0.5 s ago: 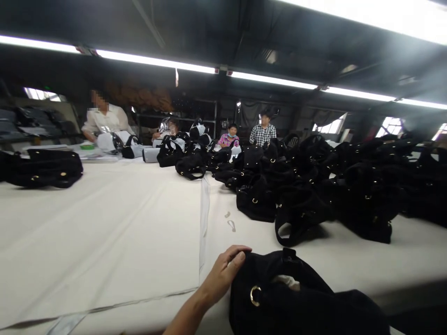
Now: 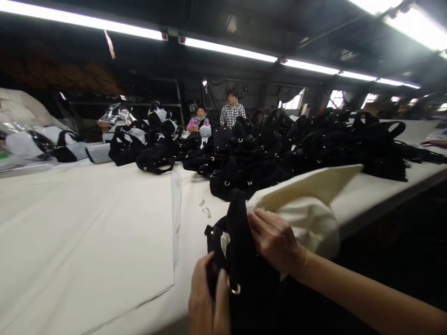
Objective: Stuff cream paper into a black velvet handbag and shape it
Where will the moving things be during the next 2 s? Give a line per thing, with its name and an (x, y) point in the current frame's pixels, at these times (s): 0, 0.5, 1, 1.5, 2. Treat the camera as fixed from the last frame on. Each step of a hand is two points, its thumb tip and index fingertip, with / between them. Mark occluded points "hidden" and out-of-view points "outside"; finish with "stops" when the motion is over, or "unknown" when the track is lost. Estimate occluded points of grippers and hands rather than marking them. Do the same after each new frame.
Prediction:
black velvet handbag: (244, 270) (237, 258) (246, 275) (220, 303) (234, 263)
crumpled cream paper: (304, 214) (260, 185) (263, 189) (244, 199) (220, 211)
left hand: (220, 267)/(220, 253) (201, 241)/(197, 235) (212, 238)/(211, 235) (212, 282)/(216, 253) (215, 256)/(208, 237)
right hand: (246, 227)/(245, 235) (238, 233)/(229, 229) (263, 228)/(258, 225) unknown

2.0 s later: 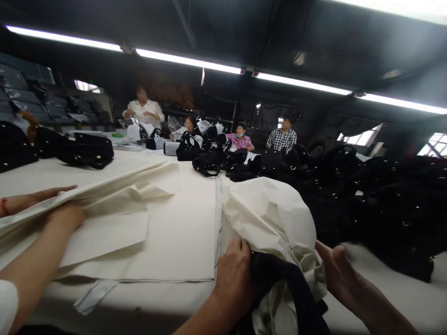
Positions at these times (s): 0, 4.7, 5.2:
black velvet handbag: (283, 293) (333, 330) (281, 320)
crumpled cream paper: (276, 233) (365, 267) (299, 323)
right hand: (321, 243)/(291, 235) (430, 318)/(342, 274) outside

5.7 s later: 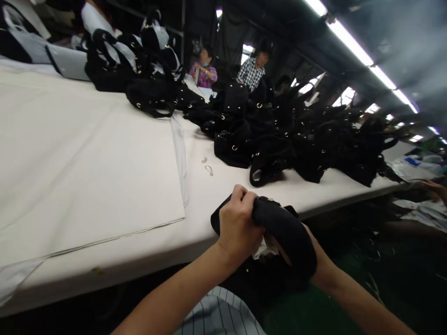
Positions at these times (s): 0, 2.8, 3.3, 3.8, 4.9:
black velvet handbag: (262, 237) (275, 279) (257, 277) (242, 276) (279, 299)
crumpled cream paper: (265, 248) hidden hidden hidden (280, 285)
left hand: (257, 210)/(260, 205) (254, 270)/(242, 240) unknown

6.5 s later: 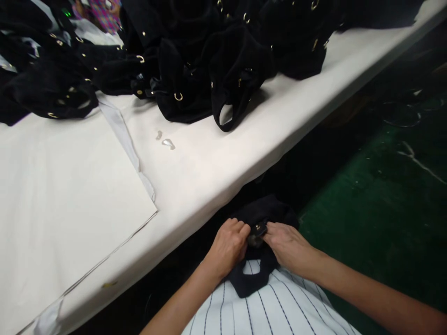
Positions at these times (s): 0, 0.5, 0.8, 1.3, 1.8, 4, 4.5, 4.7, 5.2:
black velvet handbag: (260, 233) (258, 237) (262, 233) (284, 203) (267, 213) hidden hidden hidden (246, 225)
crumpled cream paper: hidden hidden hidden hidden (307, 235) hidden hidden hidden (247, 238)
left hand: (243, 236)/(246, 239) (253, 242)/(254, 246) (243, 237)/(246, 239) (274, 225)/(279, 217) (231, 213)/(231, 202) unknown
right hand: (272, 242)/(257, 242) (271, 227)/(262, 216) (284, 234)/(283, 215) (307, 217)/(309, 198) (305, 219)/(288, 207) unknown

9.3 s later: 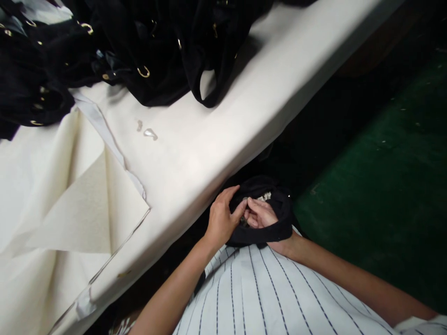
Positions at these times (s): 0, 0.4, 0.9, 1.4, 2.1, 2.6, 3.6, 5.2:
black velvet handbag: (258, 210) (264, 221) (261, 217) (261, 210) (254, 207) (252, 210) (256, 216) (266, 193)
crumpled cream paper: (263, 198) (258, 206) (253, 215) (256, 203) (248, 204) hidden hidden (259, 184)
left hand: (245, 200)/(242, 186) (257, 220)/(252, 203) (249, 208)/(248, 203) (245, 205)/(247, 199) (241, 203)/(240, 195) (238, 210)/(240, 208) (237, 217)/(240, 211) (252, 202)/(253, 199)
right hand: (247, 196)/(245, 207) (250, 212)/(254, 226) (261, 223)/(250, 209) (252, 214)/(254, 219) (262, 226)/(248, 217) unknown

